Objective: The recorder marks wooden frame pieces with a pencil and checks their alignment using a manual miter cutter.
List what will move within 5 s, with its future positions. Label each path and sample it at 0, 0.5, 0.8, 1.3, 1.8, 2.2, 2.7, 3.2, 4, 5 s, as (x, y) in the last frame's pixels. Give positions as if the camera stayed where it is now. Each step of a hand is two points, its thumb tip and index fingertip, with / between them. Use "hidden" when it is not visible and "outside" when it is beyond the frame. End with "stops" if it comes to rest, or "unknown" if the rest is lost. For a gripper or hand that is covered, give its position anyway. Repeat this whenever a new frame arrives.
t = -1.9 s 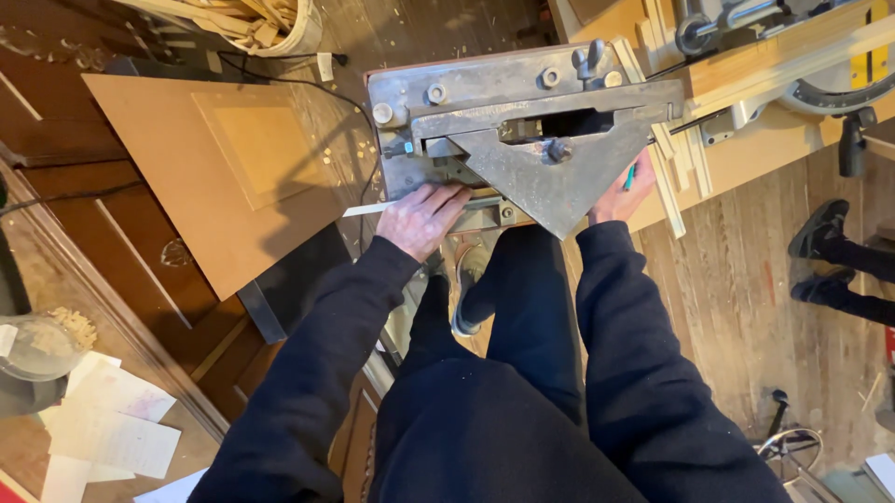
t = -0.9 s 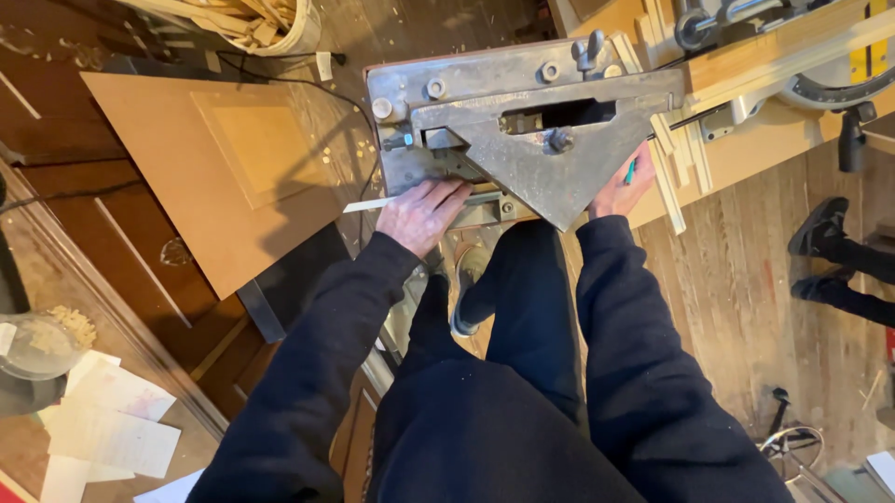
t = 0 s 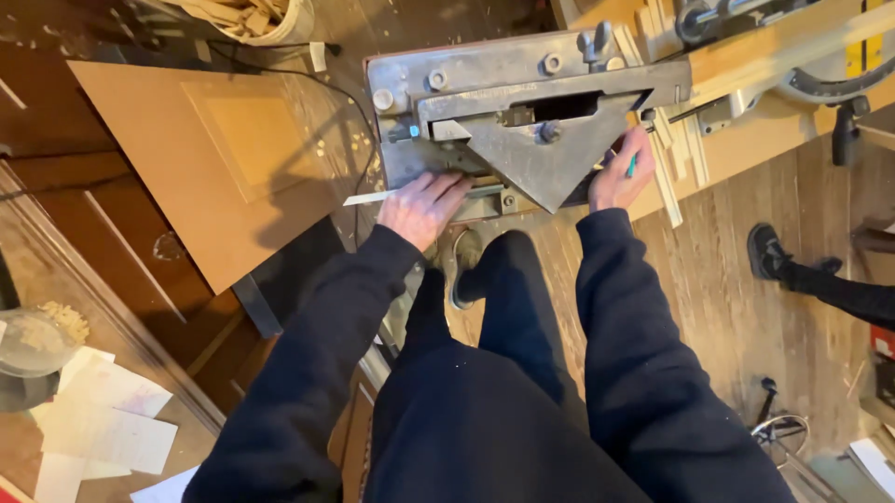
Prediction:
right hand: (637, 138)/(618, 148) (630, 142)/(620, 133) (632, 140)/(622, 131) (631, 141)/(618, 134) (637, 137)/(612, 144) (642, 129)/(621, 130) (632, 139)/(619, 133) (627, 141)/(616, 133) (636, 133)/(619, 141) (613, 144)/(617, 135)

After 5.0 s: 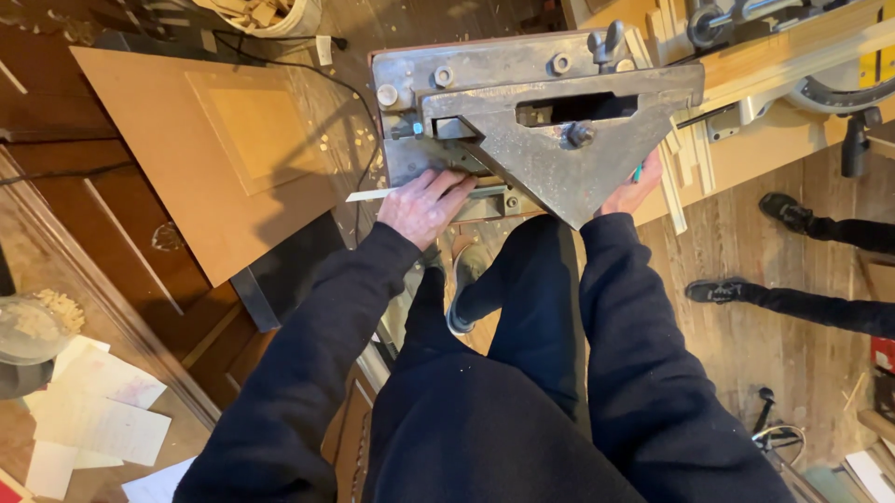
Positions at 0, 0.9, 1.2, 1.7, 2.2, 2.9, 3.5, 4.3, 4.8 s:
teal pencil: (638, 173) (640, 174) (635, 169) (635, 173) (633, 175) (696, 349) (673, 119) outside (834, 259)
short mitered wooden frame piece: (463, 184) (465, 188) (464, 182) (466, 187) (450, 202) (401, 367) (514, 387) (791, 358) (806, 204)
left hand: (455, 200)/(470, 181) (457, 202)/(471, 181) (455, 201)/(470, 183) (463, 200)/(473, 180) (434, 212)/(446, 194) (454, 376)/(493, 374) (516, 416)/(523, 372) (816, 317)/(836, 219) (797, 282)/(849, 157)
right hand: (619, 146)/(623, 136) (638, 142)/(625, 135) (645, 138)/(619, 142) (646, 141)/(633, 133) (633, 143)/(626, 135) (689, 336)/(651, 294) (639, 128)/(666, 123) (830, 364)/(861, 375) (707, 244)/(759, 208)

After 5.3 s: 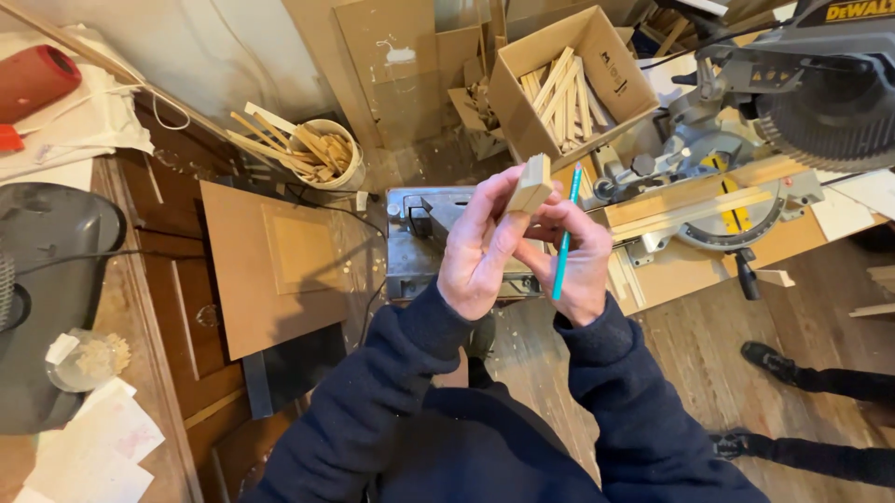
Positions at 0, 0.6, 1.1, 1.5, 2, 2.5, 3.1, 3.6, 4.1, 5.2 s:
teal pencil: (565, 235) (565, 228) (639, 229) (638, 111) (737, 372) (852, 415) outside (883, 405) outside (861, 475)
short mitered wooden frame piece: (529, 198) (496, 173) (592, 158) (614, 86) (716, 327) (840, 376) outside (837, 365) (819, 431) (757, 431)
long wooden molding strip: (773, 277) (773, 277) (773, 277) (773, 277) (773, 277) (827, 282) outside (891, 453) (714, 433) (722, 468)
left hand: (519, 220)/(526, 169) (494, 180)/(514, 147) (513, 212)/(475, 119) (456, 308)/(469, 278) (611, 349)/(621, 318) (791, 307)/(786, 251) outside (868, 438)/(857, 421) (693, 386)/(679, 364) (676, 432)/(675, 396)
right hand: (509, 238)/(525, 205) (501, 220)/(521, 196) (588, 215)/(600, 195) (601, 110)/(617, 101) (702, 351)/(711, 341) (852, 393)/(822, 375) (891, 386)/outside (832, 390)/(845, 368) (834, 432)/(862, 419) (739, 470)/(798, 484)

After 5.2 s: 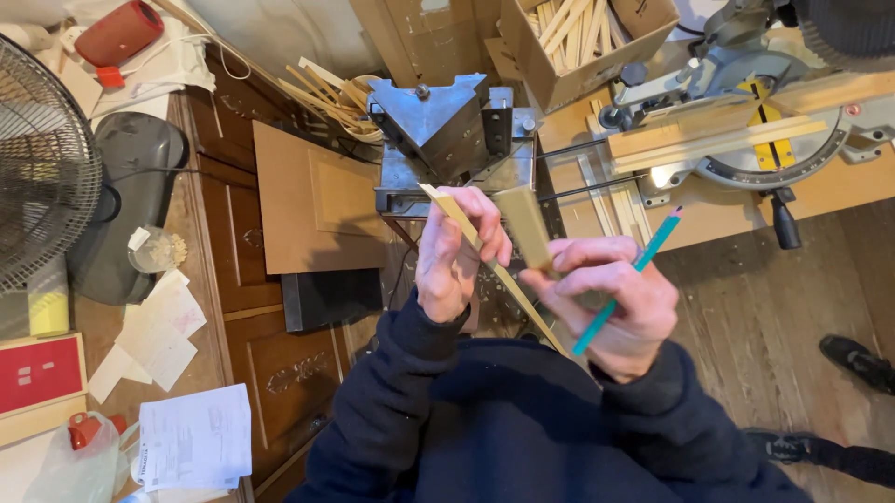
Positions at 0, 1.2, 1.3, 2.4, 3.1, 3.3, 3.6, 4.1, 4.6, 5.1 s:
teal pencil: (626, 282) (506, 323) (504, 321) (504, 330) (506, 337) (544, 329) (459, 278) (479, 281) (476, 278) (514, 301)
short mitered wooden frame piece: (531, 238) (430, 286) (429, 283) (423, 283) (419, 291) (413, 300) (406, 295) (412, 290) (416, 288) (407, 284)
long wooden molding strip: (501, 272) (424, 278) (424, 276) (419, 273) (419, 284) (435, 299) (425, 295) (434, 292) (436, 287) (447, 276)
left hand: (446, 225)/(476, 213) (400, 261)/(428, 265) (399, 262)/(428, 266) (399, 268)/(430, 274) (432, 311)/(436, 282) (420, 317)/(428, 285) (433, 327)/(464, 265) (445, 314)/(467, 260) (442, 316)/(468, 267) (387, 279)/(394, 255)
right hand: (524, 282)/(555, 281) (433, 304)/(446, 301) (431, 305)/(446, 302) (429, 310)/(448, 308) (424, 319)/(447, 313) (452, 335)/(477, 314) (387, 328)/(379, 250) (391, 300)/(398, 265) (399, 294)/(401, 258) (477, 333)/(469, 288)

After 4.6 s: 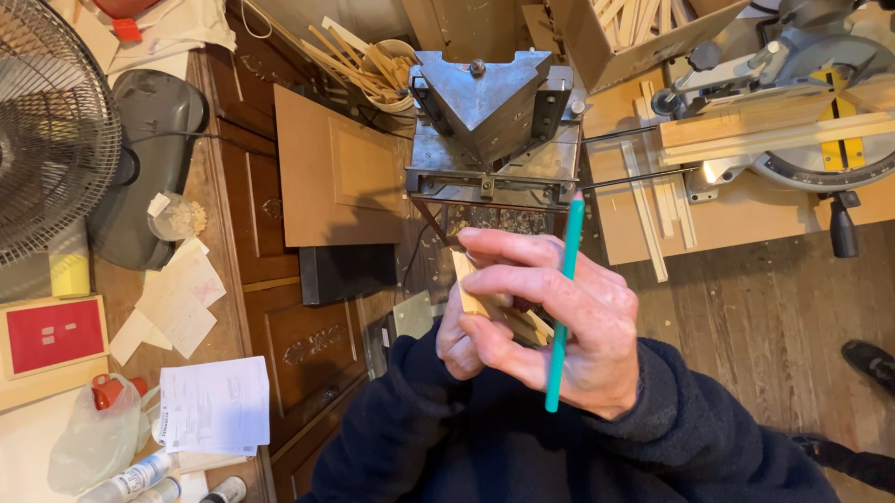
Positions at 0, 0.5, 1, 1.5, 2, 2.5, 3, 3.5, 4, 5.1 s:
teal pencil: (564, 303) (565, 306) (537, 364) (519, 391) (522, 357) (531, 344) (569, 406) (529, 407) (519, 407) (564, 360)
short mitered wooden frame piece: (482, 303) (457, 290) (298, 336) (277, 345) (284, 328) (251, 316) (193, 314) (191, 311) (195, 311) (335, 280)
long wooden molding strip: (520, 313) (505, 289) (448, 339) (419, 355) (421, 339) (453, 334) (451, 345) (452, 342) (450, 343) (510, 325)
left hand: (507, 332)/(530, 276) (458, 297)/(459, 265) (186, 387)/(263, 326) (138, 406)/(226, 343) (157, 383)/(233, 321) (398, 351)/(365, 316) (357, 353)/(329, 317) (340, 343)/(320, 312) (343, 344)/(321, 314) (476, 305)/(431, 296)
right hand: (469, 313)/(479, 277) (524, 339)/(514, 289) (461, 386)/(465, 343) (442, 392)/(449, 356) (454, 373)/(448, 333) (459, 371)/(454, 329) (582, 409)/(513, 342) (497, 383)/(477, 354) (485, 381)/(471, 353) (490, 344)/(508, 326)

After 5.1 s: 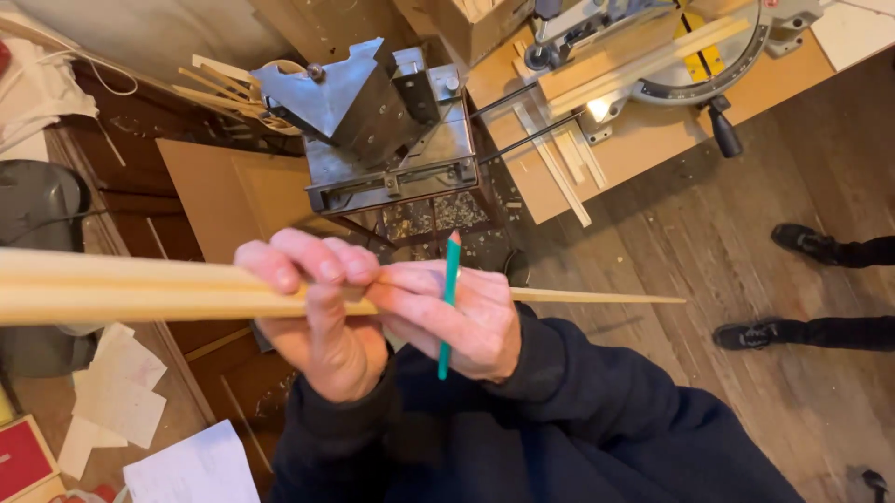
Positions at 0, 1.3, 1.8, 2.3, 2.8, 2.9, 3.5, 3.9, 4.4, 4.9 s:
teal pencil: (449, 306) (583, 130) (557, 212) (513, 201) (498, 152) (504, 144) (518, 145) (475, 178) hidden hidden
short mitered wooden frame piece: (196, 296) (539, 95) (492, 139) (492, 139) (492, 139) (492, 139) (492, 139) hidden hidden hidden
long wooden molding strip: (385, 288) (431, 198) (358, 198) (424, 198) (430, 155) (436, 149) (471, 139) (476, 118) stops
left hand: (334, 277)/(297, 283) (349, 192)/(392, 202) (295, 195)/(325, 193) (238, 210)/(254, 197) (299, 189)/(298, 166) (307, 186)/(305, 161) (339, 184)/(336, 168) (339, 179)/(336, 167) stops
right hand: (379, 313)/(379, 289) (560, 132)/(565, 126) (537, 229)/(525, 216) (502, 208)/(487, 198) (483, 161)/(474, 151) (486, 158)/(481, 150) (504, 154)/(507, 151) (463, 165)/(463, 145) (463, 171)/(467, 160) (470, 175)/(473, 155)

